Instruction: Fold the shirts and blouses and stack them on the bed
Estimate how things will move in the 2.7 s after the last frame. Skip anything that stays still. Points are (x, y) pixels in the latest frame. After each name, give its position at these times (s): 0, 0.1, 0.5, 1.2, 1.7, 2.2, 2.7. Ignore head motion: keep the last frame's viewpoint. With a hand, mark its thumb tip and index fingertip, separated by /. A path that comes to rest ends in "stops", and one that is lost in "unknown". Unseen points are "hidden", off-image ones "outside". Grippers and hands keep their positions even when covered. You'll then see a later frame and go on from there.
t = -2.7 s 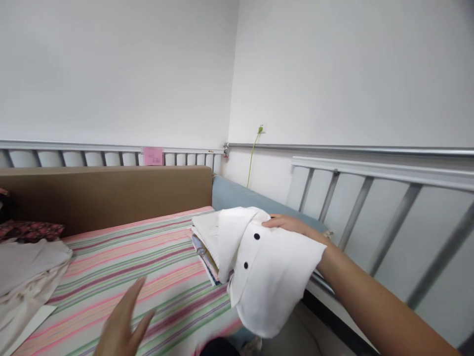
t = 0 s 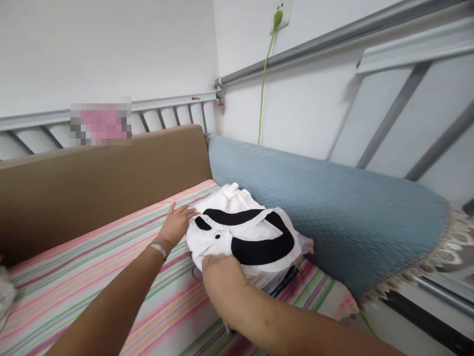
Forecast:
left hand: (189, 220)/(200, 215) (175, 222)/(192, 210) (240, 276)/(239, 257) (223, 278)/(221, 253) (202, 256)/(196, 255) (207, 251)/(203, 264) (216, 254)/(213, 260)

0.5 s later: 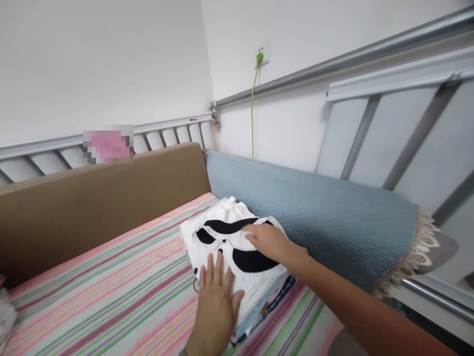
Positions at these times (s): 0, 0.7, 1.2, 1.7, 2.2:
left hand: (238, 287)/(237, 269) (222, 289)/(219, 265) (202, 268)/(196, 269) (207, 263)/(203, 278) (215, 266)/(213, 273)
right hand: (249, 231)/(244, 229) (248, 197)/(247, 189) (234, 202)/(230, 196) unknown

